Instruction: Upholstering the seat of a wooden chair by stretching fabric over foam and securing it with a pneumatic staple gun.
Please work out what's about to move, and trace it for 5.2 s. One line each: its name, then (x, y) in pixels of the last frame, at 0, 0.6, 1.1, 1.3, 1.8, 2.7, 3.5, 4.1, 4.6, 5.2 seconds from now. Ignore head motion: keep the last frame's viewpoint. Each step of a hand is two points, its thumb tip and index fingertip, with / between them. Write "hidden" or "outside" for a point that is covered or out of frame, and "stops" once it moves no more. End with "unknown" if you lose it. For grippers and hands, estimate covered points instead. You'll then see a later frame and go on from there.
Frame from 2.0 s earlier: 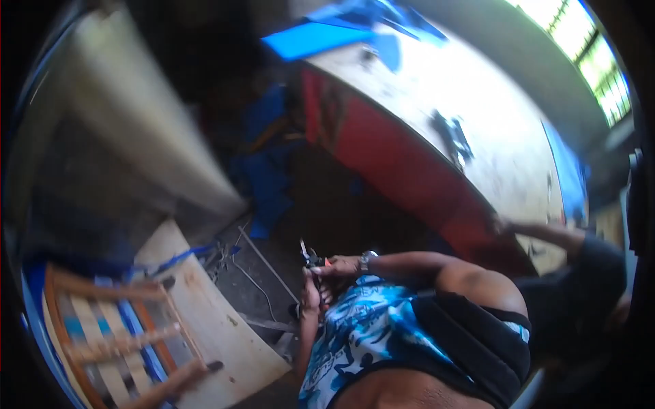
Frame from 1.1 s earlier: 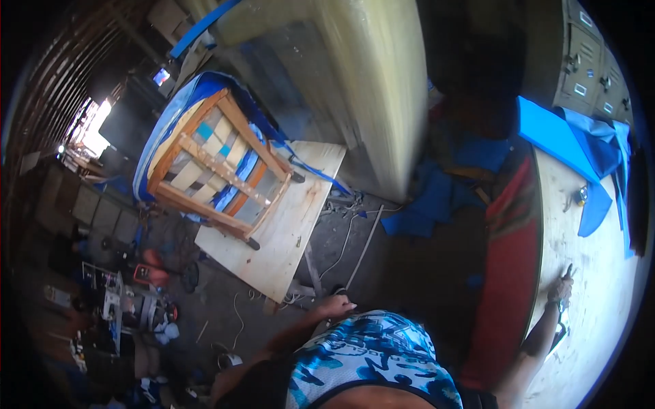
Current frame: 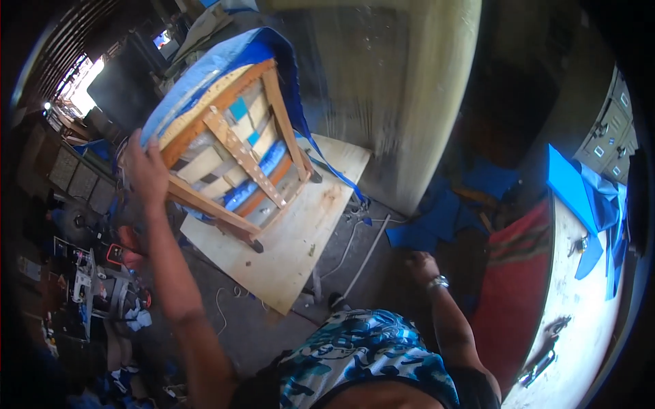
wooden chair with webbing: (230, 151) (251, 159) (260, 156) (272, 150) (244, 179) (261, 181) (278, 182) (277, 196) (265, 193) (272, 172)
blue upholstery fabric: (210, 72) (217, 73) (193, 102) (198, 106) (206, 112) (230, 95) (256, 95) (220, 86) (286, 70) (243, 38)
left hand: (153, 138)/(138, 130) (156, 129)/(149, 125) (161, 107)/(164, 106) (179, 105)/(156, 101) (108, 176)/(95, 177) (83, 179)/(86, 160) (299, 107)/(274, 63) (329, 90)/(312, 62) (129, 124)/(107, 62) (224, 131)/(181, 75)
right hand: (409, 262)/(414, 254) (297, 110)/(307, 94) (303, 101)/(316, 97) (309, 100)/(322, 94) (287, 166)/(302, 150) (398, 54)/(384, 34) (377, 109)/(377, 99) (397, 111)/(356, 136) (419, 67)/(366, 75) outside

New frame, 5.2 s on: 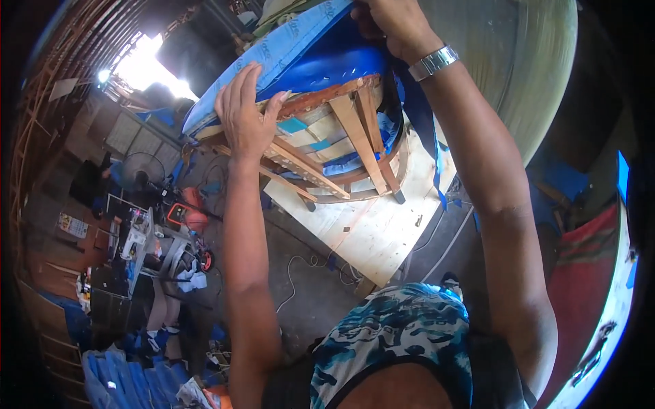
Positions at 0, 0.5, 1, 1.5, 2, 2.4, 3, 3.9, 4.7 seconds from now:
blue upholstery fabric: (287, 49) (306, 58) (315, 50) (302, 55) (305, 61) (313, 59) (331, 48) (332, 37) (340, 34)
left hand: (282, 94)/(258, 66) (277, 95)/(270, 66) (296, 74)/(295, 51) (285, 104)/(257, 64) (257, 83)/(252, 66) (259, 78)/(254, 70) (318, 61)/(326, 53) (309, 37)/(310, 32) (328, 46)/(313, 31)
right hand: outside/(356, 6) (370, 42)/(373, 61) (369, 10)/(363, 30) (347, 20)/(349, 32) (358, 34)/(359, 44) (354, 53)/(364, 72) (353, 12)/(364, 40) (346, 14)/(362, 13) (376, 7)/(383, 16)

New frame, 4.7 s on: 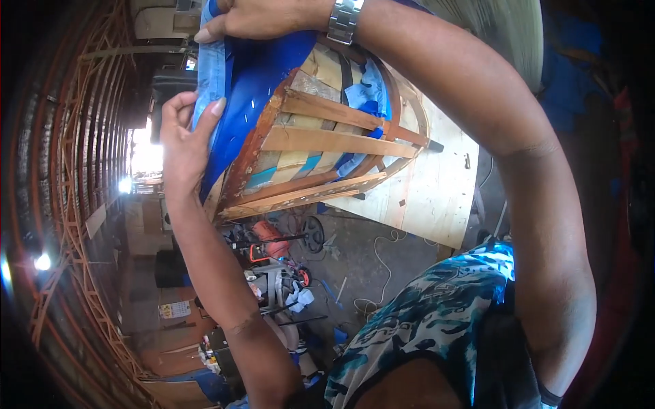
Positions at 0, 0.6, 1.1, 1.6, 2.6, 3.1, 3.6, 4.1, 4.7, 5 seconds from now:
blue upholstery fabric: (215, 82) (219, 71) (223, 74) (243, 81) (281, 37) (357, 53) (341, 61) (314, 51) (253, 82) (249, 85)
olive-green pneumatic staple gun: hidden hidden hidden hidden hidden hidden hidden hidden (379, 98) (324, 93)
left hand: (217, 102)/(199, 96) (256, 123)/(235, 101) (248, 143)/(250, 123) (220, 105)/(211, 97) (256, 70)/(248, 59) (295, 62)/(282, 52) (251, 98)/(236, 82) (257, 90)/(239, 73) (272, 76)/(273, 60) (268, 70)/(270, 61)
right hand: (208, 32)/(235, 23) (227, 23)/(252, 21) (235, 27)/(252, 28) (258, 39)/(279, 49) (285, 66)/(293, 63) unknown

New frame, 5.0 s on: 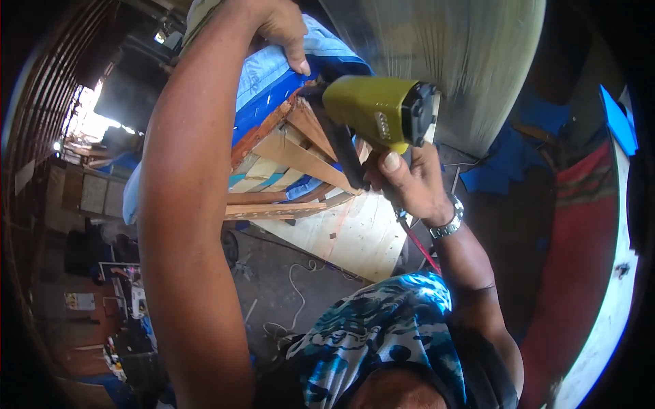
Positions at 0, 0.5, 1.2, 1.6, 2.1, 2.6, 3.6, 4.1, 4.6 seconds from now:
wooden chair with webbing: (281, 158) (281, 158) (281, 158) (281, 158) (281, 158) (278, 152) (265, 157) (256, 160) (250, 165)
blue upholstery fabric: (271, 70) (261, 78) (261, 80) (265, 78) (209, 124) (213, 104) (208, 82) (218, 76) (210, 79)
olive-green pneumatic staple gun: (374, 115) (356, 84) (344, 87) (407, 124) (468, 216) (471, 219) (418, 230) (402, 222) (395, 214)
left hand: (295, 64)/(293, 56) (296, 67)/(290, 52) (296, 73)/(285, 53) (299, 76)/(275, 50) (373, 197)/(373, 190) (222, 175)/(176, 154) (170, 143)/(157, 131) (174, 137)/(176, 120) (175, 153)/(165, 125)
right hand: (378, 154)/(361, 149) (361, 126)/(351, 127) (351, 124)/(347, 140) (398, 166)/(389, 149) (460, 216)/(461, 223) (469, 235)/(464, 235) (415, 269)/(417, 251) (401, 266)/(402, 245) (390, 307)/(389, 260)

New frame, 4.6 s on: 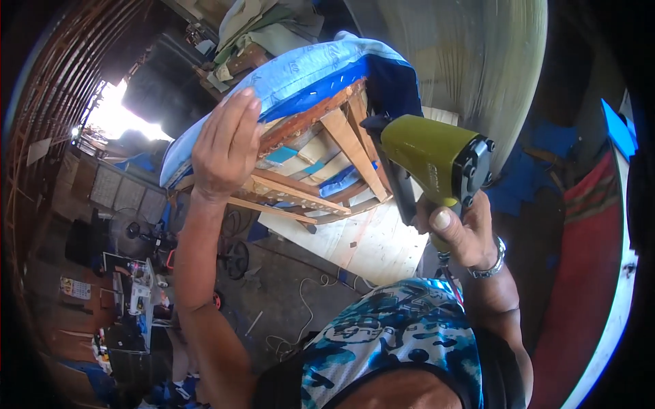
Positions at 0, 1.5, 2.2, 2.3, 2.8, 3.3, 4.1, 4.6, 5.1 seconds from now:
wooden chair with webbing: (302, 153) (320, 160) (291, 161) stops
blue upholstery fabric: (292, 77) (276, 78) (273, 89) (271, 87) (276, 86) (271, 88) (268, 95) (258, 96) (253, 103)
olive-green pneumatic staple gun: (428, 162) (349, 137) (335, 125) (334, 132) (327, 162) (314, 155) (313, 158) (288, 176) (291, 176)
left hand: (263, 123)/(263, 98) (268, 126)/(273, 115) (220, 115)/(229, 98) (226, 121)/(233, 101) (251, 121)/(245, 92) (251, 121)/(245, 92) (215, 104)/(235, 94) (207, 99)/(233, 97) (205, 102)/(233, 102)
right hand: (433, 217)/(423, 203) (329, 188)/(335, 172) (318, 167)/(331, 166) (318, 175)/(331, 170) (303, 213)/(321, 206) (293, 202)/(310, 195) (288, 198)/(305, 191) (265, 226)/(287, 212) (265, 223)/(284, 208)

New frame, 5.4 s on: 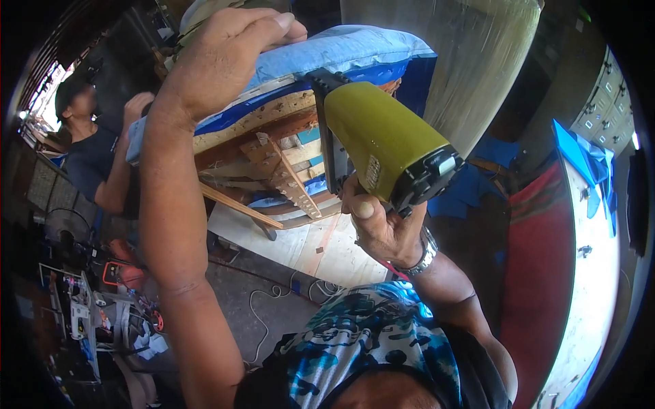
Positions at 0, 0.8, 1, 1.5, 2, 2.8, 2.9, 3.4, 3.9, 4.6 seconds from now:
wooden chair with webbing: (281, 153) (281, 153) (281, 153) (281, 153) (281, 153) (281, 153) (281, 153) (281, 153) (281, 153) (319, 143)
blue upholstery fabric: (302, 56) (388, 51) (397, 47) (386, 44) (384, 43) (358, 46) (357, 46) (364, 47) (351, 49) (423, 55)
olive-green pneumatic staple gun: (384, 143) (445, 148) (449, 132) (442, 110) (436, 102) (428, 111) (426, 109) (427, 108) (428, 117) (425, 179)
left hand: (287, 15)/(307, 38) (351, 49)/(353, 40) (378, 52)/(371, 42) (376, 63)/(359, 37) (376, 62)/(361, 33) (344, 34)/(335, 39) (349, 33)/(338, 38) (357, 30)/(346, 37) (347, 11)/(335, 30) (389, 59)/(397, 46)
right hand: (341, 208)/(344, 184) (432, 197)/(420, 179) (446, 172)/(425, 156) (449, 143)/(427, 138) (446, 132)/(424, 129) (436, 152)/(414, 141) (434, 151)/(412, 140) (424, 144)/(407, 131) (429, 158)/(409, 151) (424, 206)/(417, 191)

